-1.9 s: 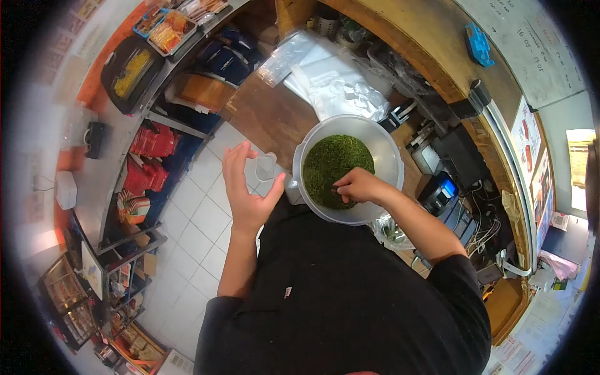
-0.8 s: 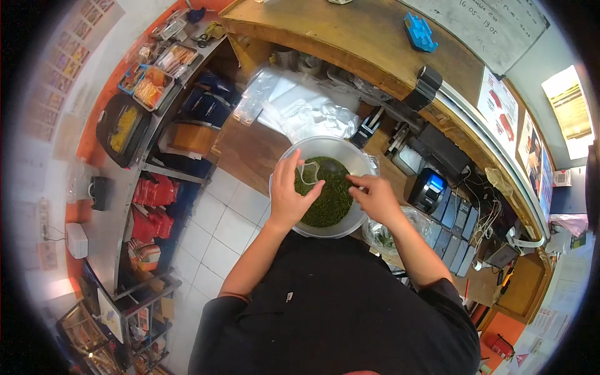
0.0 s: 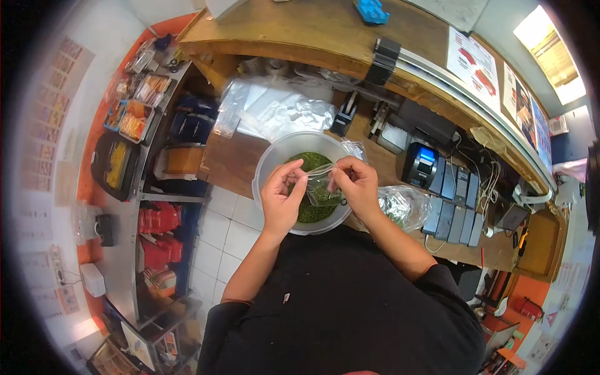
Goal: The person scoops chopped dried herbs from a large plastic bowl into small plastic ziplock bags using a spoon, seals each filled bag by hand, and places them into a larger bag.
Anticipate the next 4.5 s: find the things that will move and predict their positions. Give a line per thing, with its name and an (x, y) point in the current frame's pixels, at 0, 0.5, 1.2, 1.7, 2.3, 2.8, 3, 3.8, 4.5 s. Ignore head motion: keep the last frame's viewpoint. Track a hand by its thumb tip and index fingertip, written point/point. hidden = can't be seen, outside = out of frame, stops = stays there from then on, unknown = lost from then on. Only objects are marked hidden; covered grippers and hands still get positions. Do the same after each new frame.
black measuring spoon: (334, 198) (334, 198) (334, 198) (334, 198) hidden hidden hidden hidden (300, 190)
small clear ziplock bag: (322, 185) (371, 202) hidden hidden hidden hidden hidden hidden hidden
small clear ziplock bag: hidden hidden hidden (353, 150) (400, 162) (388, 183) (382, 180) (361, 189) (234, 201)
left hand: (304, 178)/(300, 161) (364, 192)/(367, 173) (337, 180)/(328, 158) (340, 179)/(332, 157) (397, 177)/(397, 174) (389, 188)/(385, 184) (385, 180)/(385, 180) (368, 203)/(372, 172) (251, 206)/(211, 185)
right hand: (333, 171)/(332, 170) (370, 192)/(371, 191) (354, 156)/(358, 151) (360, 147)/(361, 145) (410, 172)/(420, 162) (392, 183)/(390, 185) (380, 181)/(385, 187) (360, 182)/(367, 176) (312, 190)/(311, 190)

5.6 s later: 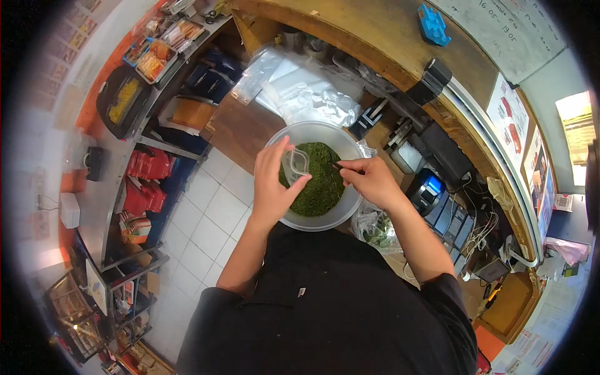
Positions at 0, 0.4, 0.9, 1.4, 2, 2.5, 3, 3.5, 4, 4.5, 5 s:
black measuring spoon: (334, 164) (339, 151) (326, 188) stops
small clear ziplock bag: (296, 164) (308, 161) (320, 168) (341, 196) (397, 235) hidden hidden hidden hidden hidden hidden
small clear ziplock bag: hidden hidden hidden hidden hidden hidden (386, 173) (376, 204) (358, 199) (306, 191) (311, 177)
pack of small ziplock bags: (367, 150) (367, 150) (367, 150) (367, 150) (367, 150) (356, 163) (381, 169) (381, 169) (381, 169) (359, 160) (345, 154)
left hand: (307, 177)/(288, 137) (318, 172)/(294, 133) (320, 168)/(308, 143) (329, 183)/(327, 160) (375, 219)/(384, 188) (352, 183)/(350, 156) (381, 185)/(395, 166) (367, 205)/(367, 202) (355, 207)/(357, 207) (308, 185)/(306, 189) (308, 179)/(305, 182)
right hand: (342, 174)/(338, 169) (348, 169)/(347, 154) (329, 168)/(329, 159) (349, 183)/(348, 181) (395, 230)/(396, 226) (367, 156)/(372, 151) (394, 177)/(393, 174) (378, 211)/(385, 205) (356, 206)/(361, 209) (353, 168)/(378, 166) (345, 165)/(352, 159)

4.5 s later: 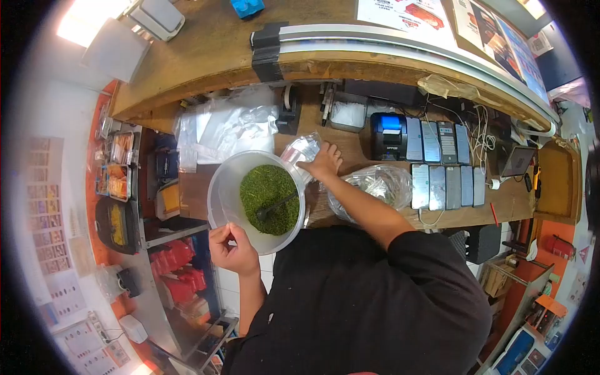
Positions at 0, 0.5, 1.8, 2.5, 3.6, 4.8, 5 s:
black measuring spoon: (276, 204) (276, 204) hidden (263, 210) (271, 193) (282, 210) (282, 210)
small clear ziplock bag: (232, 230) (230, 217) (252, 203) (203, 230) (204, 230) (240, 210) (235, 209)
pack of small ziplock bags: (303, 154) (290, 156) (329, 154) stops
left hand: (231, 224)/(229, 229) (229, 219)/(227, 224) (252, 218)/(244, 222) (217, 230)/(186, 220) (222, 231)/(181, 219) (231, 213)/(211, 203) (222, 215)/(207, 206)
right hand: (302, 164)/(324, 146) (297, 165)/(300, 155) (263, 202)/(272, 199) (274, 204)/(273, 202) (268, 201)/(267, 200) (247, 199)/(244, 187) (248, 199)/(240, 178)

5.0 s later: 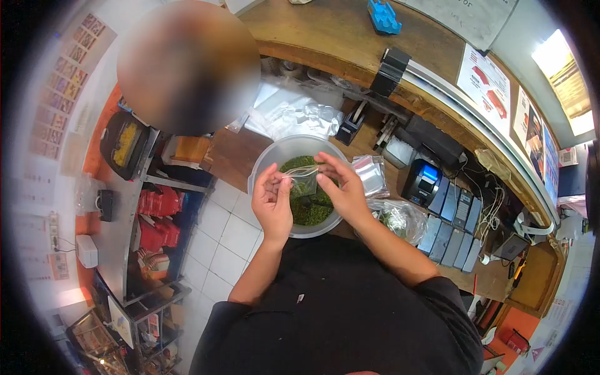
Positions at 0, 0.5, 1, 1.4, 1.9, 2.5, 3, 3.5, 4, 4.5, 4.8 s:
small clear ziplock bag: (302, 181) (302, 182) (314, 199) (340, 214) hidden hidden hidden hidden hidden hidden hidden
left hand: (287, 180)/(276, 165) (288, 183)/(276, 169) (299, 191)/(290, 172) (332, 213)/(331, 189) (371, 250)/(374, 230) (373, 219)/(370, 218) (370, 217)/(366, 213) (368, 214)/(366, 209) (359, 208)/(365, 209) (370, 215)/(372, 215) (369, 210)/(373, 207)
right hand: (318, 177)/(319, 156) (314, 177)/(312, 170) (318, 188)/(317, 185) (345, 214)/(345, 211) (405, 227)/(408, 222) (373, 233)/(379, 219) (410, 223)/(417, 218) (431, 232)/(436, 233) (437, 240)/(437, 233) (439, 242)/(438, 240) (425, 239)/(432, 233)

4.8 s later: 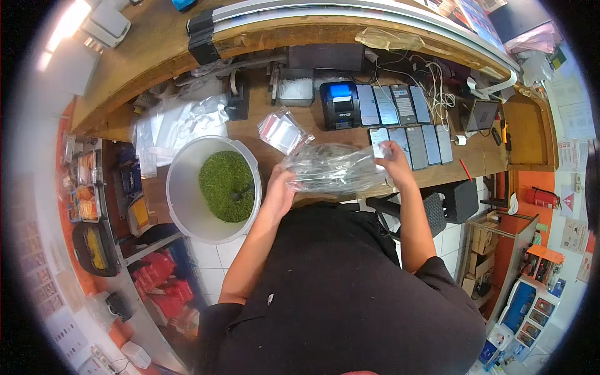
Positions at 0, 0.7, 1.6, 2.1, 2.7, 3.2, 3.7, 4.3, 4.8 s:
small clear ziplock bag: hidden hidden hidden hidden (272, 133) (266, 151) (246, 167) (250, 167) (239, 184)
left hand: (289, 169)/(293, 162) (297, 173)/(282, 158) (260, 216)/(262, 199) (252, 214)/(255, 197) (258, 181)/(251, 157) (251, 171)/(248, 168) (249, 180)/(246, 178) (243, 184)/(239, 188) (246, 200)/(234, 184)
right hand: (372, 160)/(377, 149) (335, 164)/(340, 162) (283, 123)/(289, 121) (280, 125)/(288, 124) (277, 119)/(275, 122) (267, 154)/(264, 137) (250, 172)/(249, 165) (254, 173)/(264, 172) (238, 167)/(244, 164)

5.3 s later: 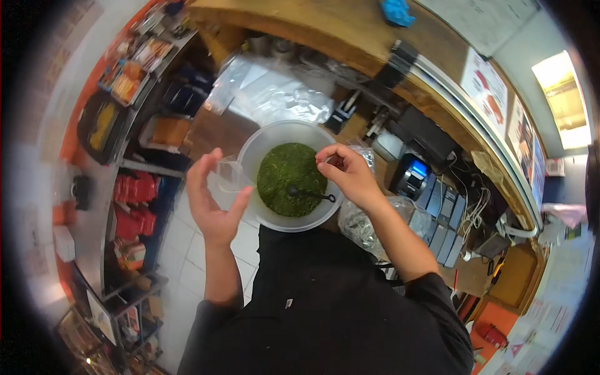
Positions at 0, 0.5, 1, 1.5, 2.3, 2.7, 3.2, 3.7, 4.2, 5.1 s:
black measuring spoon: (307, 193) (292, 181) (296, 203) (305, 168) (290, 155) (283, 149) stops
small clear ziplock bag: (232, 175) (197, 193) (209, 185) (243, 180) (275, 165) (303, 177) (315, 196) (337, 217) (381, 196) hidden
left hand: (249, 190)/(213, 158) (212, 197)/(177, 178) (222, 192)/(190, 167) (256, 192)/(224, 158) (292, 172)/(253, 143) (288, 169)/(274, 150) (301, 183)/(293, 163) (326, 205)/(324, 182) (323, 190)/(319, 167) (345, 183)/(348, 162)
right hand: (319, 169)/(318, 158) (302, 175)/(303, 175) (300, 201)/(294, 202) (321, 174)/(310, 171) (314, 184)/(307, 165) (316, 163)/(315, 159) (324, 178)/(323, 175) (340, 207)/(340, 205) (394, 193)/(395, 187) (374, 157)/(370, 157)

